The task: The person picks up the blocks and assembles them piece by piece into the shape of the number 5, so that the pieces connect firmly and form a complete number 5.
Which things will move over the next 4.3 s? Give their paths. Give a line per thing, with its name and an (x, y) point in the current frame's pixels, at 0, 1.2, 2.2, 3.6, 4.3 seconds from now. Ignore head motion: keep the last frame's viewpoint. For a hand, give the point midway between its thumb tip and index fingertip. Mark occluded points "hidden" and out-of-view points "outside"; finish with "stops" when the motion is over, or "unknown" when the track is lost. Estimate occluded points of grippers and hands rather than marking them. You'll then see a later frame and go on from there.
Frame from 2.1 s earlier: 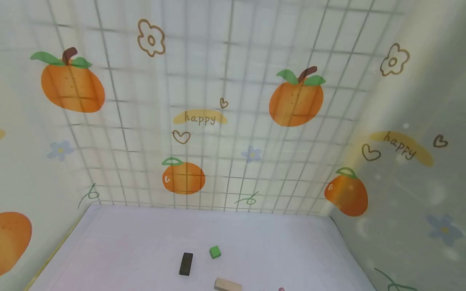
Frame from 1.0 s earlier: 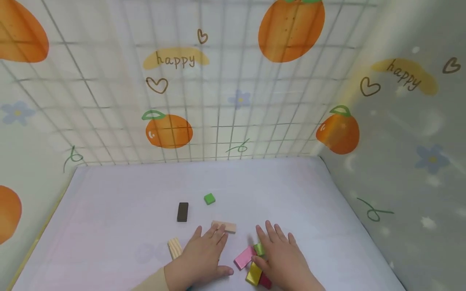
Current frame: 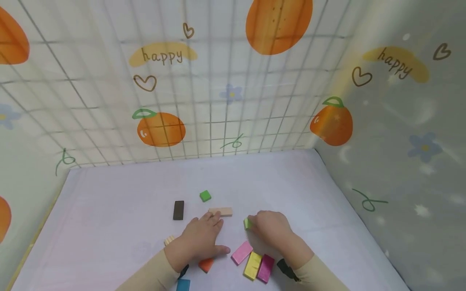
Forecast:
light green square block: (248, 223) (237, 206) stops
dark brown block: (178, 210) (178, 210) (178, 211) hidden (202, 214)
left hand: (241, 231) (245, 226) (202, 218) unknown
right hand: (265, 223) (254, 204) (248, 232) (248, 237) (246, 240)

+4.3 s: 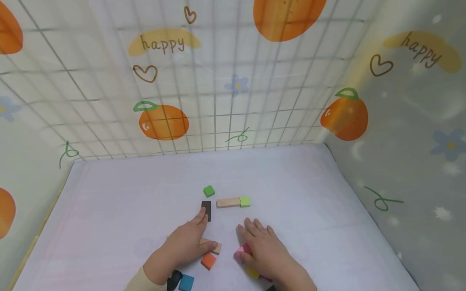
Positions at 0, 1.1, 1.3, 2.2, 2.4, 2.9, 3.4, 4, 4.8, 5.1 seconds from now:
striped wood-grain block: (172, 243) (172, 243) (172, 243) (172, 243) (172, 243) (172, 243) (172, 243) (172, 243) (177, 249) (184, 245)
left hand: (228, 226) (233, 227) (235, 227) (235, 227) (231, 234) (225, 261) (224, 267) (234, 269) (204, 245) (208, 244)

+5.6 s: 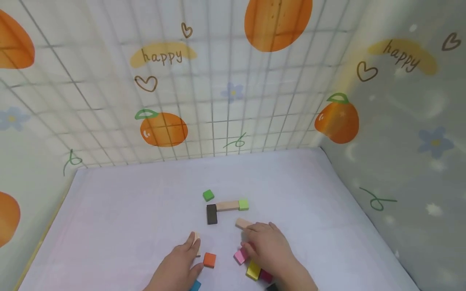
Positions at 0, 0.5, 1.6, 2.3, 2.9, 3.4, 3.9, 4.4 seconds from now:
striped wood-grain block: (196, 242) (200, 243) (212, 233) stops
plain wooden plank block: (245, 225) (257, 225) (257, 225) (257, 225) (257, 225) (257, 225) (257, 225) (251, 221)
left hand: (218, 249) (218, 251) (231, 247) (231, 246) (231, 247) (231, 247) (229, 246) (235, 223)
right hand: (256, 237) (242, 238) (232, 245) (231, 245) unknown

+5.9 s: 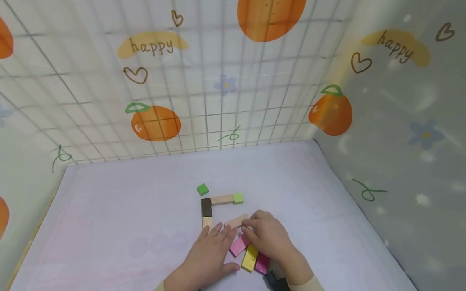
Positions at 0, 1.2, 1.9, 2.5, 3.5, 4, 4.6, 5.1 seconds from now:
plain wooden plank block: (236, 222) (229, 226) (227, 228) stops
green square block: (202, 189) (202, 189) (202, 189) (202, 189) (202, 189) (202, 189) (202, 188) (240, 179)
left hand: (253, 243) (245, 249) (250, 265) (251, 263) (248, 260) (225, 233) (218, 201) (254, 185)
right hand: (256, 223) (253, 228) (251, 231) (252, 231) (249, 232) (251, 232) (257, 228) (267, 218)

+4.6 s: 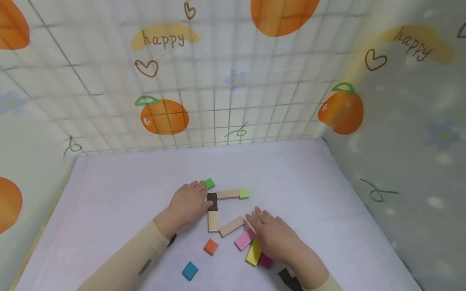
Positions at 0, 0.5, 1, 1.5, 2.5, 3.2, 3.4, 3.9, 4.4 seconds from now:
green square block: (209, 184) (247, 176) (266, 198) (259, 206) (249, 215) stops
light pink block: (245, 239) (245, 239) (245, 239) (245, 239) (247, 238) (248, 252) (250, 253) stops
yellow block: (254, 253) (254, 253) (254, 253) (254, 253) (255, 252) (259, 262) (261, 263) (264, 265) (264, 266)
magenta block: (266, 260) (266, 260) (266, 260) (266, 260) (266, 258) (272, 265) (274, 266) stops
left hand: (224, 196) (260, 182) (277, 199) (266, 210) (265, 264) (268, 285) (271, 288) (274, 290) (273, 290)
right hand: (262, 224) (273, 215) (281, 209) (273, 217) (265, 221) (267, 224) (267, 224) (266, 225) (268, 220)

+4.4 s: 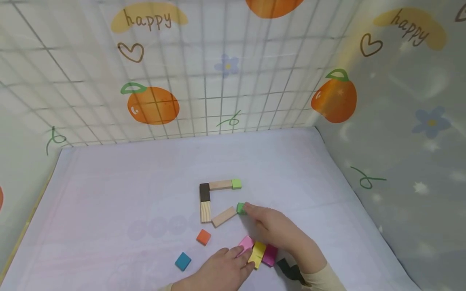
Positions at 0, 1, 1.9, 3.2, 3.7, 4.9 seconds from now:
left hand: (266, 278) (265, 276) (266, 277) (231, 231) (231, 228) (263, 269)
right hand: (261, 211) (261, 210) (263, 211) (261, 211) (261, 211) (266, 233)

